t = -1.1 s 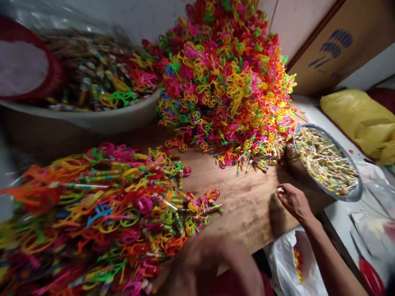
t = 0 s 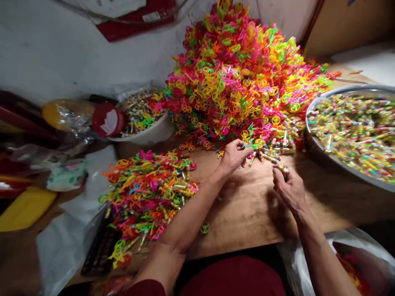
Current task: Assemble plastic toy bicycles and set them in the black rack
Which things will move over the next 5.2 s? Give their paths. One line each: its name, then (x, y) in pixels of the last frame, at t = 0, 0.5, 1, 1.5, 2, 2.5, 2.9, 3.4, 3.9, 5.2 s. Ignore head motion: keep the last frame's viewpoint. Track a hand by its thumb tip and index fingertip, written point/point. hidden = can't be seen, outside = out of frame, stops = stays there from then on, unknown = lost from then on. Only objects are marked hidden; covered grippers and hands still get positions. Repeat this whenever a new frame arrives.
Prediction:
green toy bicycle with yellow and pink wheels: (249, 148) (231, 187) (235, 192) (240, 201) (127, 163) hidden hidden hidden hidden hidden
striped candy tube: (281, 167) (238, 187) (240, 193) (243, 201) (140, 168) hidden hidden hidden hidden hidden
striped candy tube: hidden (247, 188) (265, 202) (269, 211) (262, 202) (259, 202) (257, 204) (258, 202) (258, 204) (248, 186)
yellow toy bicycle with pink and red wheels: hidden hidden hidden hidden hidden hidden (220, 157) (218, 160) (221, 157) (243, 183)
left hand: (251, 148)/(247, 149) (233, 187)/(236, 189) (238, 194)/(241, 196) (246, 199)/(246, 206) (124, 165)/(119, 166) (224, 153)/(216, 155) (221, 160)/(218, 158) (209, 150)/(212, 149) (220, 160)/(221, 155) (245, 185)/(248, 188)
right hand: (276, 168)/(276, 171) (239, 190)/(235, 186) (242, 195)/(242, 193) (251, 206)/(244, 203) (246, 193)/(243, 192) (244, 194)/(241, 194) (244, 195)/(241, 194) (245, 195)/(242, 194) (244, 195)/(241, 194) (251, 187)/(247, 184)

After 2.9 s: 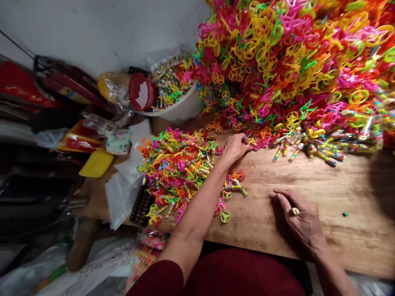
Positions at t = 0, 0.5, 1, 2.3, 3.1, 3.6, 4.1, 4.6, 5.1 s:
striped candy tube: (295, 211) (296, 209) (296, 211) (289, 188) (289, 198) (169, 143) hidden hidden hidden
yellow toy bicycle with pink and red wheels: (252, 143) (250, 147) (253, 143) (284, 184) (286, 196) (156, 135) hidden hidden hidden
orange toy bicycle with red wheels: hidden hidden hidden hidden hidden (264, 137) (264, 137) (261, 144) (260, 168)
striped candy tube: hidden hidden hidden hidden hidden hidden hidden (291, 174) (278, 175)
left hand: (252, 147)/(249, 143) (241, 133)/(244, 132) (251, 147)/(252, 141) (286, 188)/(289, 192) (294, 198)/(289, 199) (163, 140)/(162, 146) (240, 131)/(238, 132) (263, 148)/(264, 144) (258, 161)/(276, 163)
right hand: (278, 196)/(274, 193) (279, 195)/(274, 192) (278, 195)/(274, 192) (295, 192)/(287, 186) (297, 202)/(290, 199) (294, 179)/(290, 175) (279, 157)/(281, 158) (293, 182)/(290, 175) (286, 184)/(280, 174)

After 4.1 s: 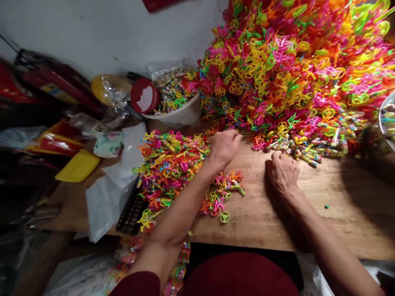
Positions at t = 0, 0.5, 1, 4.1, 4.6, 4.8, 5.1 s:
orange toy bicycle with red wheels: (258, 143) (256, 148) (257, 168) hidden hidden hidden hidden
striped candy tube: hidden (282, 174) (272, 174) hidden hidden hidden hidden
striped candy tube: hidden hidden hidden hidden hidden (274, 161) (284, 165)
left hand: (239, 136)/(237, 137) (259, 151)/(258, 149) (255, 162)/(269, 164) (286, 166)/(288, 168) (263, 119)/(258, 109) (256, 119)/(257, 118) (255, 119)/(259, 112)
right hand: (271, 160)/(272, 161) (284, 181)/(281, 176) (280, 181)/(274, 173) unknown

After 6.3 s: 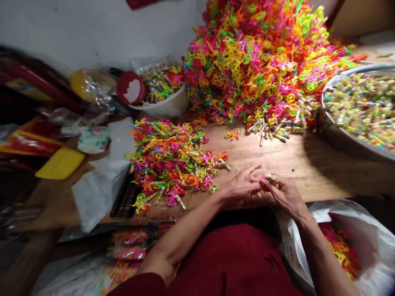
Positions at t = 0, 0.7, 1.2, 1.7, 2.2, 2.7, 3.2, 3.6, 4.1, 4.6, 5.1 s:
orange toy bicycle with yellow-green wheels: (233, 135) (233, 135) (235, 130) (248, 181) (258, 213) (265, 216) (256, 206) (249, 189) hidden hidden hidden
striped candy tube: (270, 178) hidden hidden (275, 196) (264, 216) (270, 220) (259, 204) (252, 188) hidden hidden hidden
striped candy tube: (275, 183) (312, 205) (339, 221) (292, 200) (281, 220) (288, 225) (274, 206) (261, 188) (259, 163) stops
pink toy bicycle with yellow and red wheels: hidden hidden hidden hidden hidden hidden hidden hidden hidden (216, 121) (241, 154)
left hand: (265, 187)/(259, 164) (244, 180)/(247, 180) (236, 134)/(238, 130) (251, 181)/(251, 183) (264, 219)/(268, 210) (267, 221)/(269, 217) (261, 203)/(260, 200) (251, 179)/(250, 183) (201, 117)/(208, 115) (213, 124)/(216, 122) (245, 156)/(244, 154)

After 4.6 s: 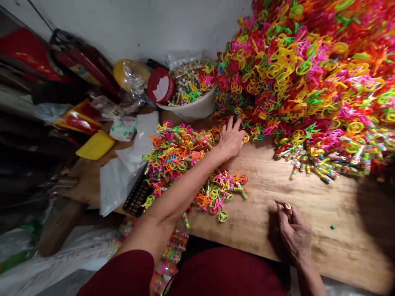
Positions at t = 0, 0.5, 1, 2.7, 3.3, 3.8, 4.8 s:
pink toy bicycle with yellow and red wheels: (245, 137) (269, 190) (282, 203) hidden hidden hidden hidden
yellow toy bicycle with blue and green wheels: hidden hidden hidden hidden hidden (255, 140) (278, 192)
left hand: (241, 141)/(244, 138) (274, 195)/(273, 191) (290, 209)/(283, 210) unknown
right hand: (280, 207)/(277, 202) (293, 212)/(288, 204) (289, 212)/(283, 206) (283, 157)/(279, 156) (289, 158)/(283, 161) (285, 152)/(290, 162) (290, 196)/(288, 193)

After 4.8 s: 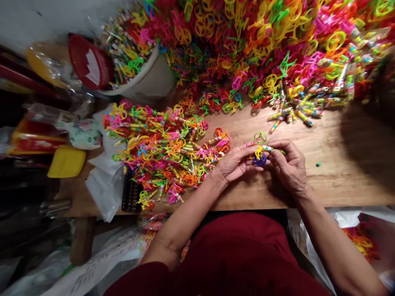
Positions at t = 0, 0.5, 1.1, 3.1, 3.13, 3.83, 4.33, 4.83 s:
yellow toy bicycle with blue and green wheels: (260, 150) (267, 154) (268, 161) hidden hidden hidden hidden hidden
striped candy tube: (270, 149) (277, 154) (273, 159) hidden hidden hidden hidden hidden
green toy bicycle with red and blue wheels: hidden hidden hidden (220, 108) (219, 112) (274, 134) (277, 136) (264, 150)
striped candy tube: hidden hidden hidden (282, 133) (282, 133) (282, 141) (286, 157) (273, 153)
left hand: (258, 149)/(266, 145) (263, 155)/(271, 152) (267, 159)/(275, 155) (216, 111)/(211, 118) (218, 114)/(214, 123) (263, 143)/(260, 134) (274, 140)/(272, 135) (268, 149)/(261, 152)
right hand: (270, 150)/(269, 148) (278, 157)/(277, 154) (278, 163)/(276, 158) unknown

